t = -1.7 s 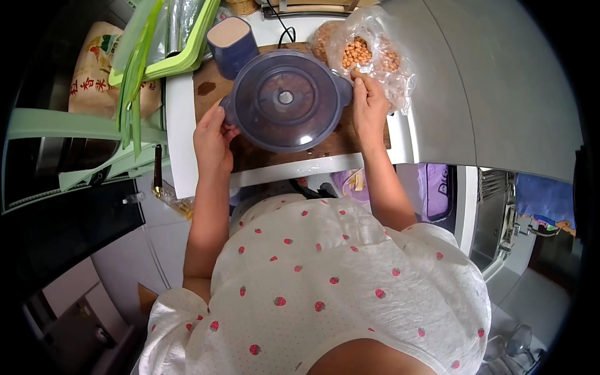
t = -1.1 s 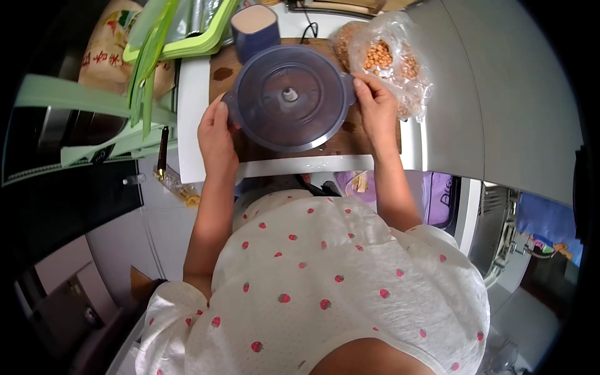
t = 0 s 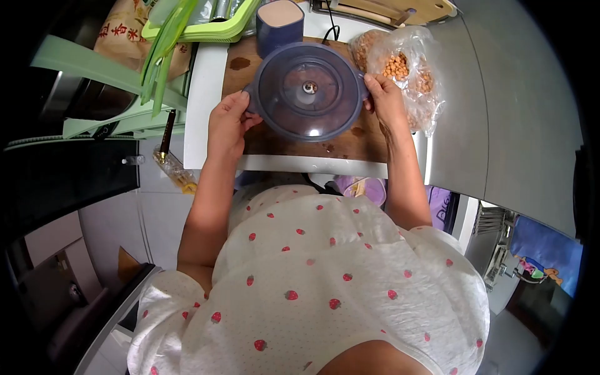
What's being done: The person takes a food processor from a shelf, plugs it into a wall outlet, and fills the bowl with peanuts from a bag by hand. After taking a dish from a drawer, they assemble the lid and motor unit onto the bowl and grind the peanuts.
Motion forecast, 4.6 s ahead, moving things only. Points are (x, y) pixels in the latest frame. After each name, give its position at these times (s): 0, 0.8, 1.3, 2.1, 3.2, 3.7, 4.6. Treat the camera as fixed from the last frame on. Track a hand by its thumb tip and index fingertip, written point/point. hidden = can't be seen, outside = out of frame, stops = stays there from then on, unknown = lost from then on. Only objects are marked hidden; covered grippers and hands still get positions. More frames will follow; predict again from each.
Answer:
blue motor unit with beige top: (280, 24) (280, 24) (280, 24) (280, 24) (286, 19) (295, 11) (355, 16)
left hand: (244, 93)/(253, 95) (284, 110)/(263, 68) (290, 113)/(271, 69) (290, 121)/(275, 70) (287, 37)/(266, 2) (297, 25)/outside outside
right hand: (366, 77)/(360, 85) (334, 104)/(352, 71) (330, 94)/(345, 65) (315, 111)/(339, 63) (298, 35)/outside (303, 25)/outside outside

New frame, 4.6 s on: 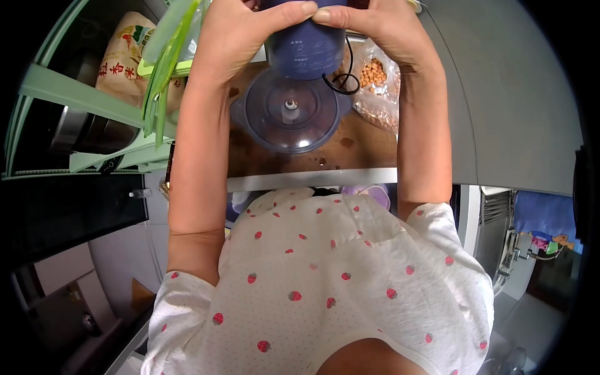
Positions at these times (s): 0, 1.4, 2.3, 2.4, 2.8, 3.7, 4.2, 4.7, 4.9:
translucent blue food processor lid: (292, 108) (292, 108) (317, 117) (324, 118) (319, 118) (295, 116) (273, 122) (264, 120) (265, 121)
blue motor unit with beige top: (305, 37) (303, 88) (320, 88) (318, 88) (316, 88) (299, 90) (274, 96) (259, 94) (260, 98)
left hand: (316, 6)/outside (308, 97)/(296, 57) (321, 81)/(318, 36) (322, 80)/(319, 37) (317, 88)/(330, 41) (238, 108)/(226, 91) (239, 110)/(240, 103) (241, 112)/(242, 103) (242, 113)/(244, 106)
right hand: (316, 17)/outside (316, 108)/(325, 52) (349, 92)/(353, 100) (357, 91)/(358, 97) (346, 100)/(341, 108) (308, 89)/(286, 22) (274, 99)/(268, 40) (266, 107)/(257, 41) (273, 108)/(254, 42)

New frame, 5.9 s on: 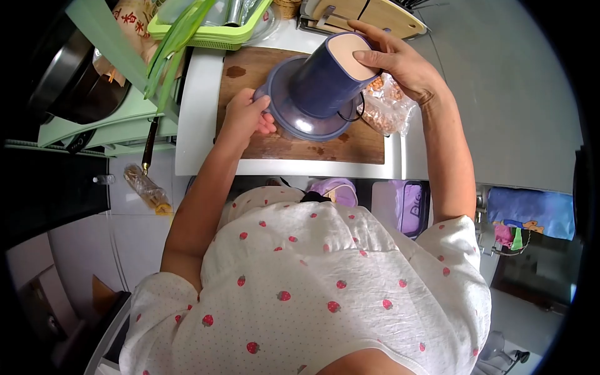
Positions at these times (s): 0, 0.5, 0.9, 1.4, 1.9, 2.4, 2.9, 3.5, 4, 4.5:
translucent blue food processor lid: (309, 100) (315, 95) (316, 112) (324, 107) (331, 102) (333, 101) (332, 102) (334, 105) (328, 103) (332, 99)
blue motor unit with beige top: (333, 74) (334, 67) (321, 82) (328, 84) (337, 77) (341, 70) (337, 68) (336, 69) (354, 85) (360, 76)
left hand: (267, 98)/(267, 103) (266, 80)/(266, 88) stops
right hand: (356, 54)/(349, 28) (353, 44)/(345, 31) (349, 44)/(348, 28) (347, 47)/(352, 25) (349, 49)/(353, 24) (350, 48)/(356, 19) (345, 48)/(352, 24) (343, 46)/(351, 28) (353, 90)/(353, 44) (368, 84)/(370, 51)

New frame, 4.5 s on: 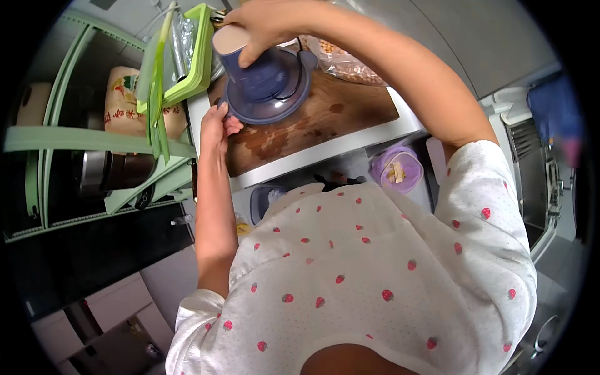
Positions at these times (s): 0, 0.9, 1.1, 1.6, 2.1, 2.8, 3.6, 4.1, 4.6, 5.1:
translucent blue food processor lid: (268, 88) (258, 90) (257, 90) (256, 82) (257, 82) (261, 79) (259, 80) (258, 80) (259, 79) (261, 75)
blue motor unit with beige top: (248, 62) (219, 80) (224, 78) (224, 69) (224, 71) (226, 65) (219, 72) (216, 77) (228, 67) (240, 53)
left hand: (224, 103)/(230, 109) (225, 104)/(229, 110) (226, 104)/(231, 109) (226, 95)/(232, 100) (228, 95)/(233, 100) (231, 94)/(237, 98) (230, 94)/(236, 100) (231, 94)/(236, 100) (231, 95)/(236, 100) (228, 89)/(234, 94)
right hand: (250, 65)/(248, 34) (239, 78)/(189, 54) (224, 83)/(209, 35) (228, 74)/(209, 32) (233, 73)/(200, 30) (243, 69)/(205, 32) (239, 62)/(190, 47) (226, 66)/(191, 50) (228, 70)/(215, 32) (222, 23)/(241, 2)

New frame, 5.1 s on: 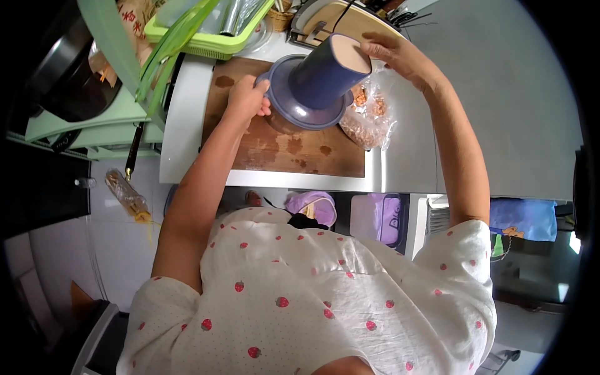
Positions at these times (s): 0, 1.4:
right hand: (359, 46)/(362, 35) (347, 58)/(348, 33)

